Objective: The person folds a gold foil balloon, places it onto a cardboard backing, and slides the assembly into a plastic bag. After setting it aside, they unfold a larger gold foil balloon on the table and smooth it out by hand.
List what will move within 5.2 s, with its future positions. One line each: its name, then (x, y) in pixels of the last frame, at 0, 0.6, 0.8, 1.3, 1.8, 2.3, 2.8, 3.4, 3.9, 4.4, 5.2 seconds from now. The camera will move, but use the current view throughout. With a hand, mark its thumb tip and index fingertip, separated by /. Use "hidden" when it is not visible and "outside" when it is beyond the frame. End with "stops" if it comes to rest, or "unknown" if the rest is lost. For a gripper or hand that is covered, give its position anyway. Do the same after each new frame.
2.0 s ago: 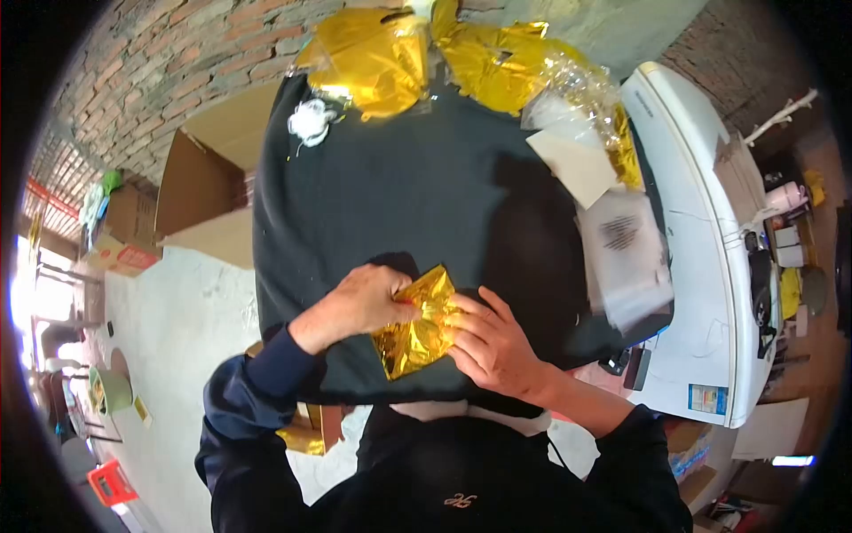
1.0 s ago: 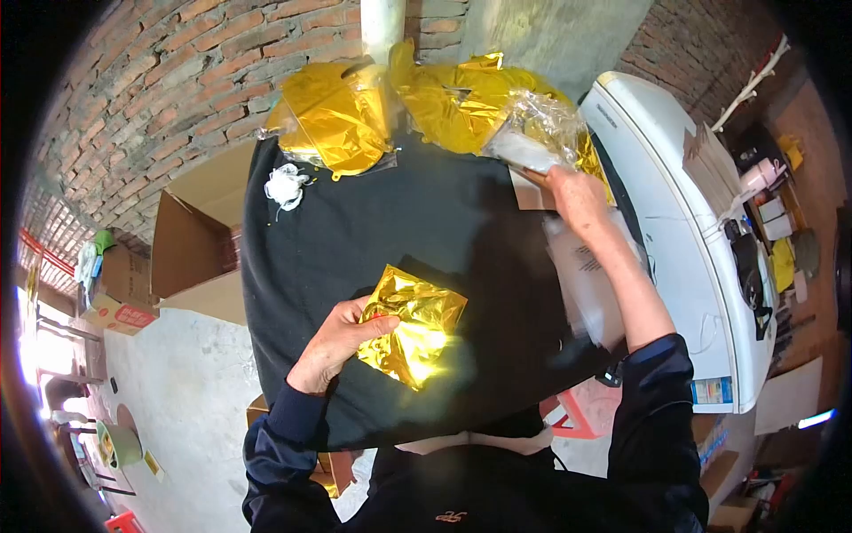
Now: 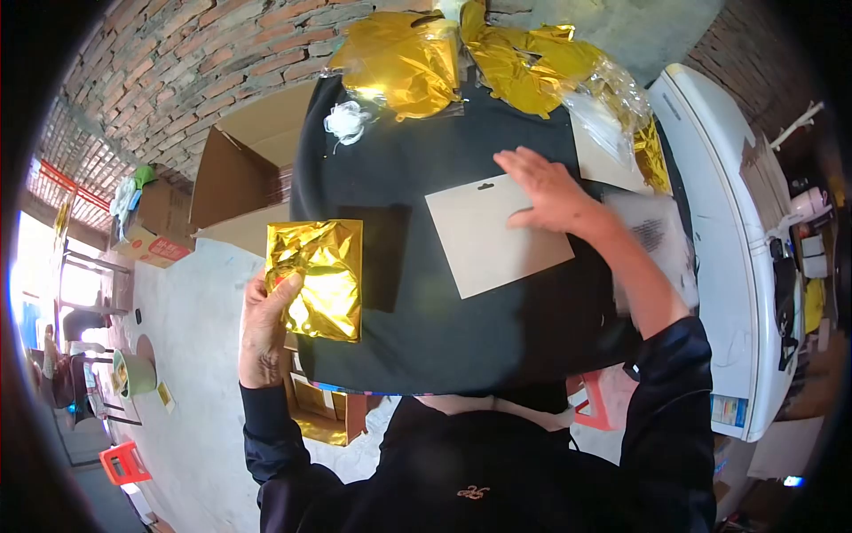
folded gold foil balloon: (315, 278) (395, 252) (397, 255) (394, 254) (400, 185) (481, 222) (484, 228) (476, 236) (476, 236) (481, 244) (485, 240)
cardboard backing card with hang slot: (497, 235) (477, 244) stops
small coil of white string: hidden hidden (366, 118) (424, 108) (492, 227) hidden hidden hidden hidden hidden hidden
left hand: (295, 278)/(298, 257) (376, 254)/(383, 230) (379, 255)/(388, 233) (374, 253)/(382, 230) (386, 195)/(376, 188) (493, 245)/(484, 240) (493, 259)/(485, 251) (481, 257)/(483, 247) (490, 266)/(486, 248) (482, 207)/(480, 185) (506, 250)/(510, 201)
right hand: (510, 224)/(501, 159) (411, 126)/(408, 122) (374, 115)/(373, 111) (434, 108)/(437, 108) (504, 215)/(506, 206) (529, 189)/(525, 191) (521, 203)/(517, 189) (507, 222)/(494, 201) (508, 224)/(495, 203) (507, 226)/(494, 204) (523, 219)/(516, 194)

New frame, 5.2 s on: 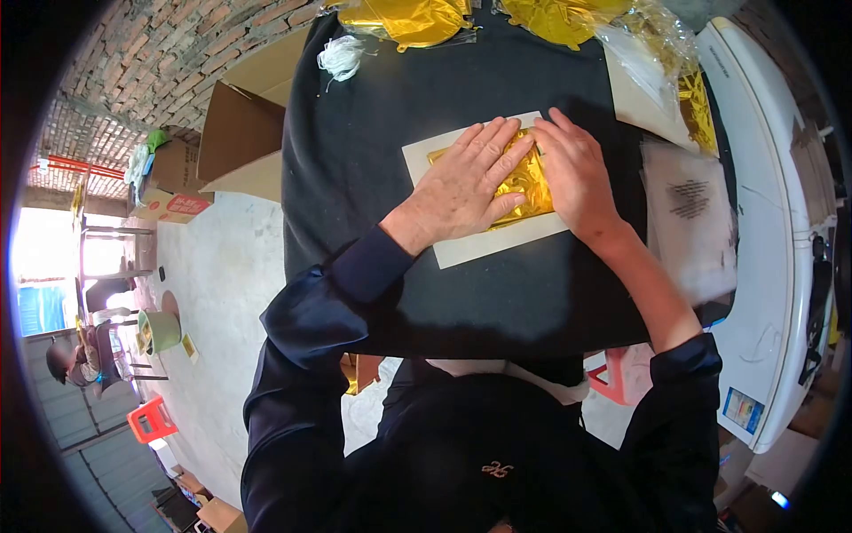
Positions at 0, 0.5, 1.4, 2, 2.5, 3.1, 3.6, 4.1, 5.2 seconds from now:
folded gold foil balloon: (498, 183) (490, 182) (503, 226) (511, 256) (509, 255) (512, 252) (507, 253) (508, 252) (495, 250)
cardboard backing card with hang slot: (487, 188) (487, 188) (494, 186) (508, 259) (506, 255) (509, 252) (508, 249) (507, 251) (499, 263)
right hand: (544, 161)/(536, 131) (516, 227)/(529, 157) (572, 172)/(567, 183) (579, 282)/(585, 276) (553, 303)/(562, 268) (571, 300)/(570, 261) (572, 306)/(574, 280) (552, 318)/(557, 304) (514, 225)/(539, 176)

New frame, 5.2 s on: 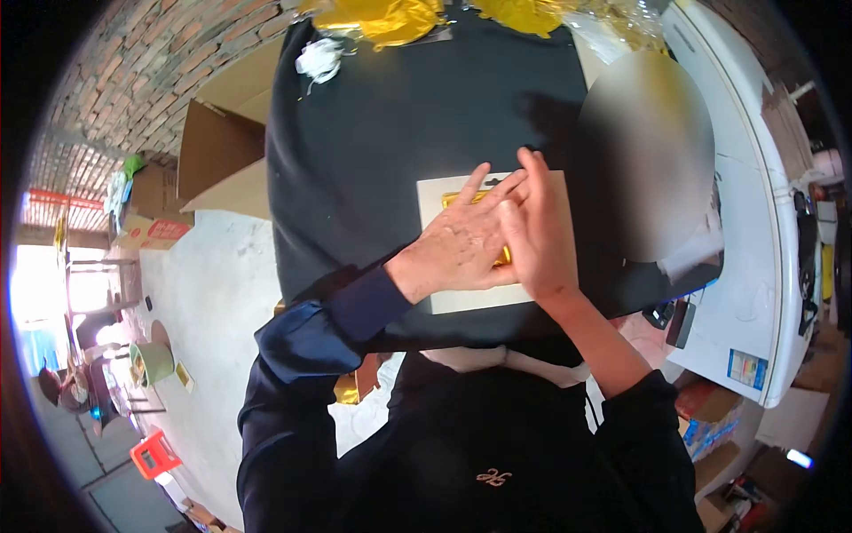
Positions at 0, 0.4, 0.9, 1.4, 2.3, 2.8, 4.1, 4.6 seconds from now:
folded gold foil balloon: (490, 231) (495, 238) (497, 236) (500, 236) (506, 235) (514, 231) (506, 237) (540, 312)
cardboard backing card with hang slot: (497, 241) (497, 241) (494, 239) (495, 240) (504, 239) (512, 237) (505, 241) (536, 313)
left hand: (524, 265)/(543, 201) (437, 214)/(446, 166) (436, 239)/(441, 198) (451, 243)/(447, 201) (481, 269)/(471, 220) (510, 242)/(513, 182) (506, 239)/(505, 179) (543, 319)/(550, 255)
right hand: (507, 202)/(525, 154) (502, 205)/(509, 164) (476, 219)/(467, 187) (458, 238)/(453, 195) (470, 225)/(461, 182) (499, 211)/(510, 155) (525, 280)/(526, 247) (556, 347)/(550, 326)

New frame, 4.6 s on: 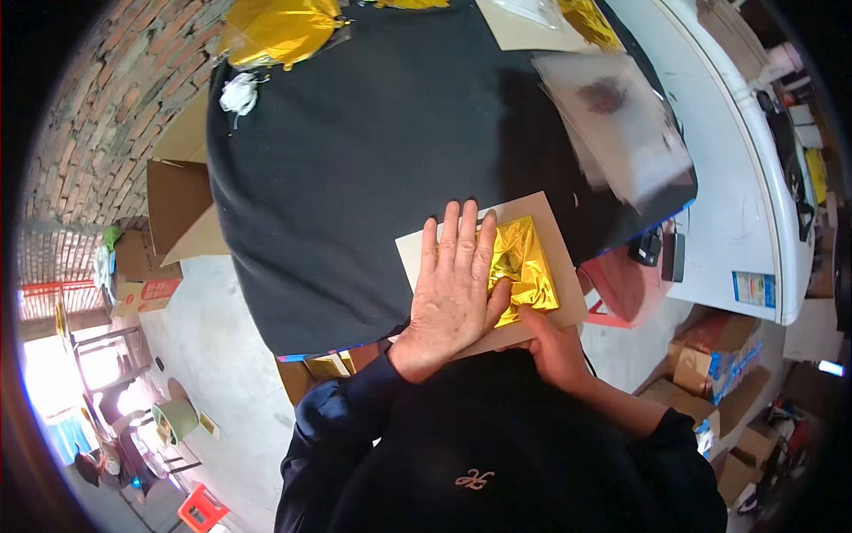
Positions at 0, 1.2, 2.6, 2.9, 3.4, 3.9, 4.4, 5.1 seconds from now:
folded gold foil balloon: (495, 274) (501, 271) (552, 252) (464, 316) (451, 307) (460, 298) (447, 275) (437, 266)
cardboard backing card with hang slot: (491, 277) (504, 278) (545, 255) (465, 320) (451, 313) (460, 302) (445, 281) (433, 269)
clear plastic bag: (616, 121) (623, 116) (361, 206) (358, 196) (361, 204) (349, 230) (345, 217) (338, 216)
left hand: (500, 282)/(486, 214) (581, 156)/(608, 142) (379, 272)/(360, 246) (386, 253)/(368, 234) (376, 251)/(368, 241) (387, 280)/(377, 289) (385, 266)/(389, 247) (395, 254)/(391, 235)
right hand: (522, 308)/(514, 288) (509, 296)/(492, 294) (588, 266)/(571, 250) (505, 319)/(482, 311) (488, 312)/(469, 301) (491, 310)/(473, 303) (473, 289)/(455, 282) (460, 280)/(448, 270)

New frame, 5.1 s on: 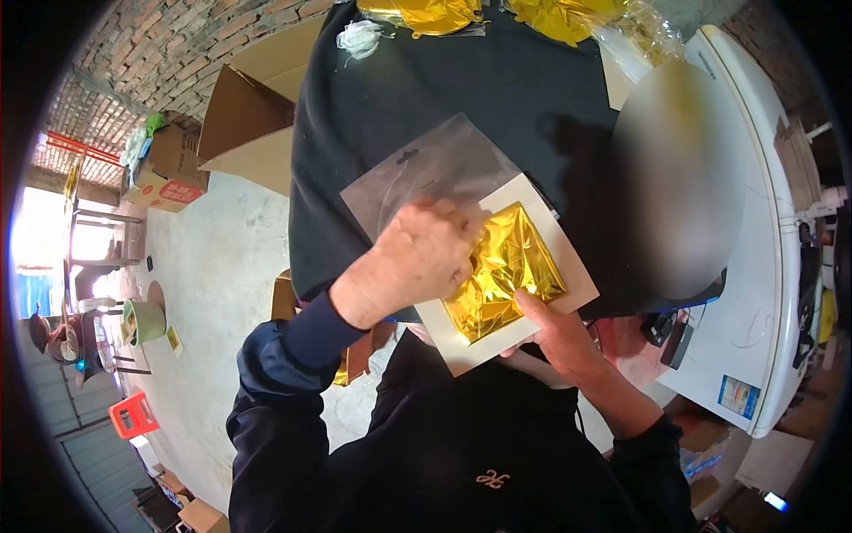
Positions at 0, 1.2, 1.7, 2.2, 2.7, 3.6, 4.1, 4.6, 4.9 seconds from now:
folded gold foil balloon: (499, 273) (540, 301) (548, 283) (581, 301) (538, 302) (537, 301) (543, 292) (533, 296) (522, 305)
cardboard backing card with hang slot: (495, 274) (535, 295) (549, 280) (536, 267) (537, 303) (530, 308) (535, 301) (531, 302) (519, 309)
clear plastic bag: (433, 191) (459, 190) (467, 184) (467, 184) (467, 184) (460, 191) (460, 189) (454, 193) (443, 205)
left hand: (471, 247)/(473, 229) (488, 218)/(478, 211) (486, 258)/(481, 242) (533, 343)/(530, 328) (478, 274)/(472, 243) (477, 256)/(465, 230) (481, 249)/(467, 226) (460, 246)/(444, 248) (453, 262)/(440, 264)
right hand: (519, 293)/(506, 280) (562, 325)/(556, 309) (560, 313)/(558, 296) (556, 318)/(552, 295) (559, 329)/(552, 309) (569, 308)/(552, 294) (577, 299)/(556, 289) (565, 304)/(551, 292) (554, 320)/(543, 301)

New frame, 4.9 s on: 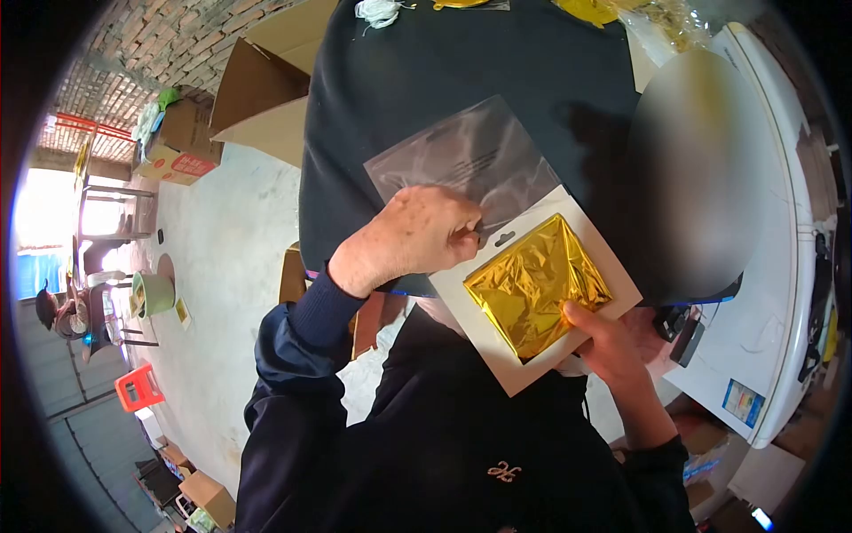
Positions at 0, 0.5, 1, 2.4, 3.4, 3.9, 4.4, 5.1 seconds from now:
folded gold foil balloon: (538, 285) (528, 286) (523, 263) (556, 155) (523, 253) (523, 258) (520, 258) (511, 284)
cardboard backing card with hang slot: (535, 289) (524, 288) (518, 264) (554, 158) (521, 259) (522, 264) (520, 263) (511, 285)
clear plastic bag: (462, 173) (458, 175) (459, 162) (558, 83) (524, 207) (526, 212) (521, 207) (521, 232)
left hand: (469, 235)/(455, 237) (470, 246)/(460, 236) (494, 224)/(495, 216) (500, 158)/(507, 141) (460, 252)/(463, 220) (454, 256)/(466, 233) (451, 260)/(466, 252) (437, 280)/(457, 279)
right hand: (570, 303)/(560, 283) (552, 309)/(541, 292) (542, 286)/(532, 265) (574, 192)/(564, 169) (543, 285)/(513, 279) (534, 304)/(517, 285) (540, 290)/(508, 294) (608, 312)/(586, 305)

